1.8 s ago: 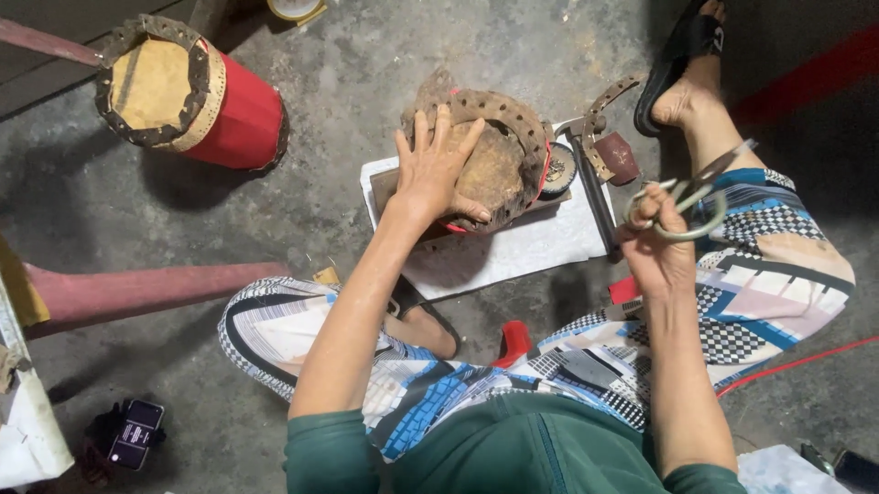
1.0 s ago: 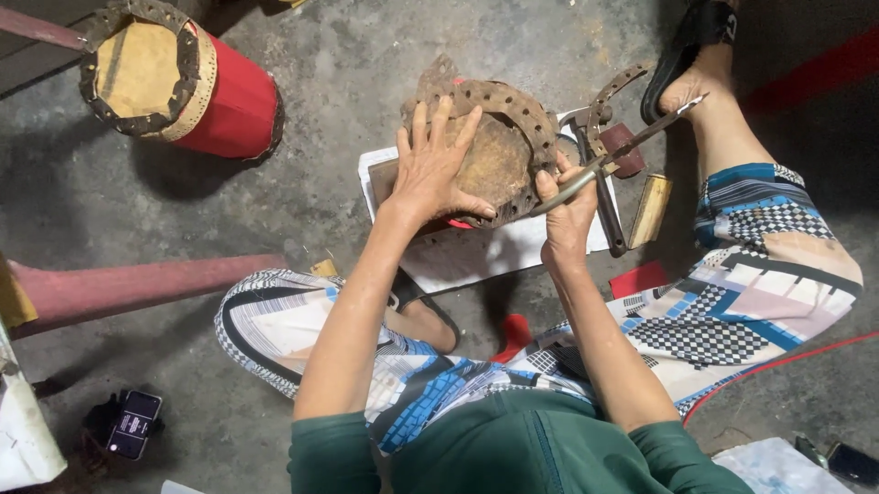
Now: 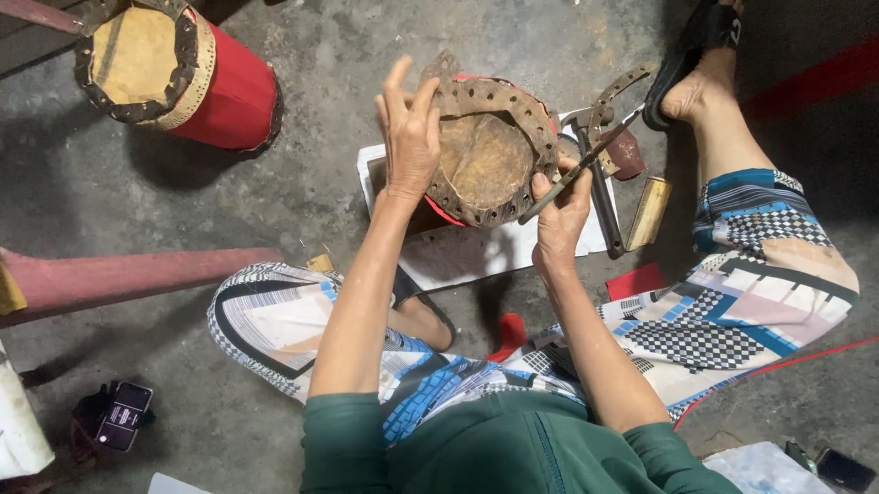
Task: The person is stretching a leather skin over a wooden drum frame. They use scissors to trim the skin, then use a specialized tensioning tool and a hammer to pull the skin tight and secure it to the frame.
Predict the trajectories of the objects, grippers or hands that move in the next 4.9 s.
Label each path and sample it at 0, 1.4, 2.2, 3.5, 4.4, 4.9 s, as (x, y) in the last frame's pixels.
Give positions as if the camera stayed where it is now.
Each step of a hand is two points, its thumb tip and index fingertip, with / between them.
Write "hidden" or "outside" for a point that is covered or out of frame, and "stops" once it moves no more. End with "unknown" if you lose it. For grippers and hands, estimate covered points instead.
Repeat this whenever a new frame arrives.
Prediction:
large metal scissors: (582, 165) (567, 117) stops
left hand: (431, 106)/(436, 81) (408, 140)/(380, 117) (409, 139)/(379, 114) (412, 138)/(399, 115) (409, 137)/(389, 117) (416, 143)/(395, 124)
right hand: (538, 176)/(557, 165) (528, 140)/(544, 119) stops

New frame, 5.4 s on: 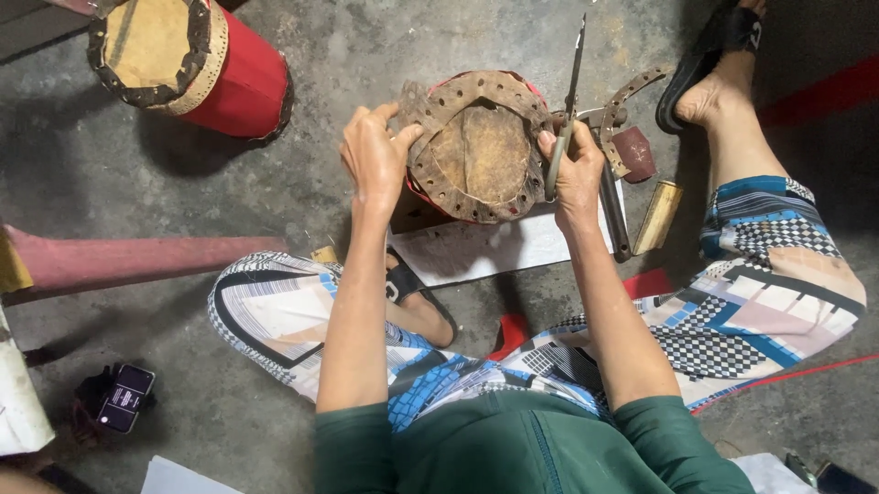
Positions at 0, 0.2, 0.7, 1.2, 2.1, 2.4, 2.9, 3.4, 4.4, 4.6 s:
left hand: (420, 136)/(399, 113) (420, 133)/(398, 108) (433, 130)/(413, 117) (397, 145)/(439, 83) (509, 185)/(455, 99) (501, 192)/(468, 107) (504, 196)/(458, 103) (499, 197)/(464, 106) (516, 168)/(483, 89) (515, 161)/(483, 88)

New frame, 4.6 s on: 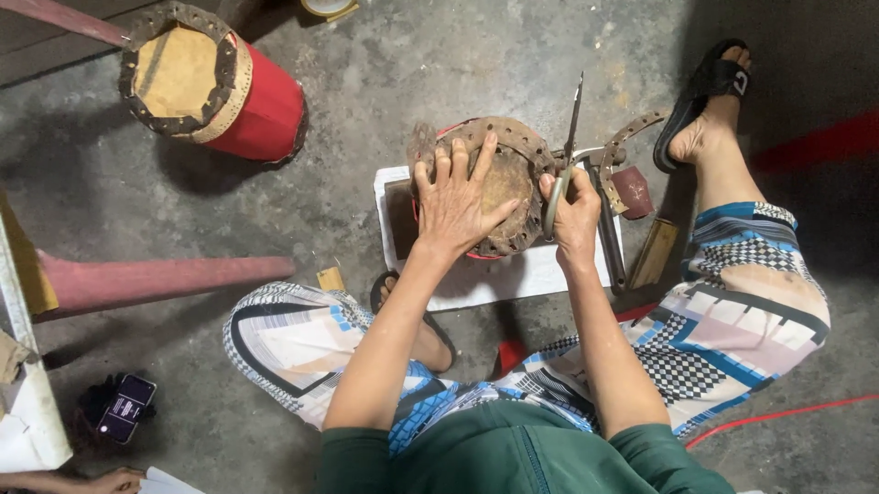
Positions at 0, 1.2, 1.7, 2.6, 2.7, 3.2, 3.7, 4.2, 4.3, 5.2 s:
large metal scissors: (566, 162) (578, 191) (562, 215) (529, 230) (531, 229) (526, 236) (511, 214) (509, 201) stops
perforated brown leather strip: (499, 130) (501, 135) (504, 133) (512, 127) (512, 126) (516, 128) (523, 132) stops
left hand: (519, 204)/(492, 138) (507, 196)/(477, 140) (497, 191)/(476, 140) (491, 136)/(485, 119) (484, 130)/(482, 118) (491, 135)/(487, 143) (484, 140)/(485, 147) (490, 143)/(494, 145) stops
right hand: (541, 172)/(552, 172) (561, 209)/(549, 209) (594, 227)/(525, 225) (539, 211)/(504, 255) (537, 210)/(505, 261) (528, 229)/(497, 266) (514, 213)/(485, 243) (508, 196)/(485, 230) (503, 198)/(485, 233) (491, 211)/(492, 269)

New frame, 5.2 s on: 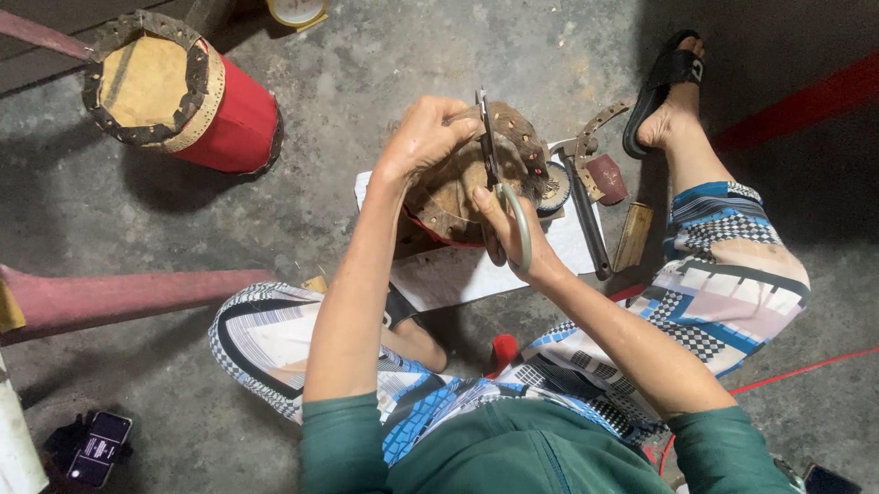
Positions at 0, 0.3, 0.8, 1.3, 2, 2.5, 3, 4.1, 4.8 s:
large metal scissors: (494, 176) (493, 177) (595, 217) (591, 183) (587, 206) (585, 194) stops
perforated brown leather strip: (500, 117) (498, 114) (482, 122) (477, 122) (470, 121) (472, 118) (461, 116) stops
left hand: (474, 128)/(476, 131) (468, 125)/(471, 129) (454, 134)/(455, 132) (450, 131)/(452, 107) (445, 142)/(441, 122) (445, 147)/(441, 123) (443, 146)/(454, 126) (435, 165)/(451, 130) (439, 168)/(453, 127)
right hand: (476, 191)/(481, 249) (471, 196)/(486, 261) (617, 203)/(547, 236) (583, 205)/(609, 199) (582, 229)/(607, 219) (517, 124)/(528, 112) (462, 122)/(500, 112) stops

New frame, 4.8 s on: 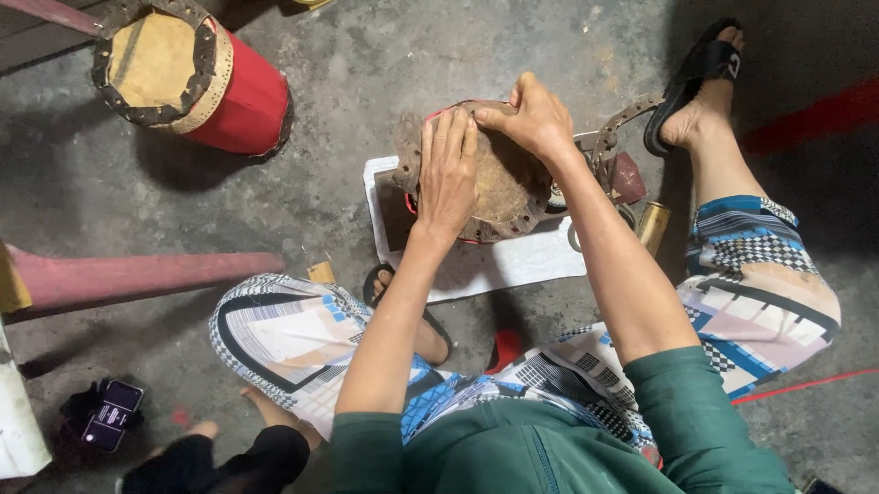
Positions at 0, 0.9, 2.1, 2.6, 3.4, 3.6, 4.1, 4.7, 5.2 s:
left hand: (455, 161)/(471, 119) (515, 177)/(472, 120) (519, 217)/(491, 123) (520, 210)/(494, 122) (528, 175)/(526, 125) stops
right hand: (479, 110)/(517, 105) (537, 144)/(533, 115) (543, 143)/(534, 119) (543, 146)/(537, 120) (536, 147)/(533, 120) (536, 145)/(535, 117) (572, 140)/(563, 112) (532, 156)/(543, 113) (584, 148)/(582, 125)

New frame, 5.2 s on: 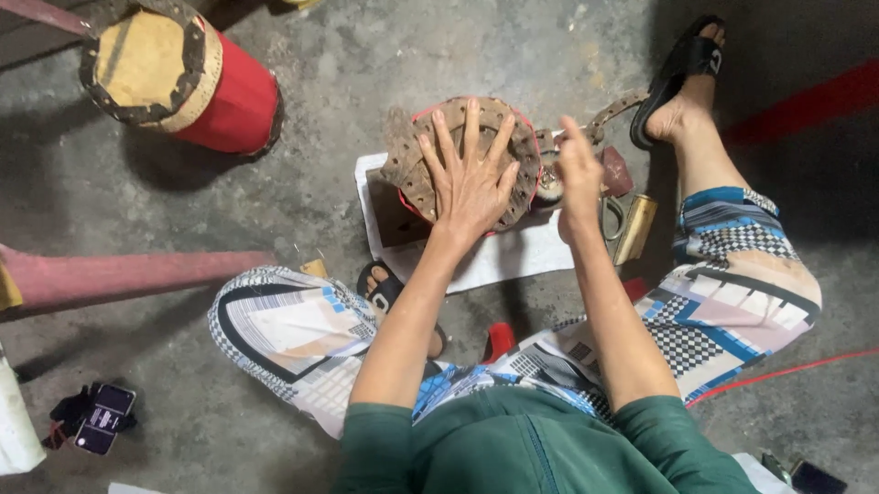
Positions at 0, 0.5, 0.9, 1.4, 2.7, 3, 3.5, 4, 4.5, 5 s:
left hand: (516, 166)/(514, 118) (516, 168)/(513, 117) (515, 166)/(510, 116) (513, 166)/(513, 116) (486, 225)/(501, 138) (489, 225)/(501, 137) (492, 224)/(493, 129) (506, 223)/(509, 142) (506, 221)/(494, 129) (493, 184)/(512, 130)
right hand: (569, 139)/(566, 117) (559, 167)/(559, 160) (504, 122)/(521, 115) (517, 126)/(520, 112) (525, 148)/(524, 118) (525, 149)/(523, 118) (506, 152)/(521, 118) (508, 156)/(519, 120) (507, 156)/(519, 122) (519, 150)/(522, 119)

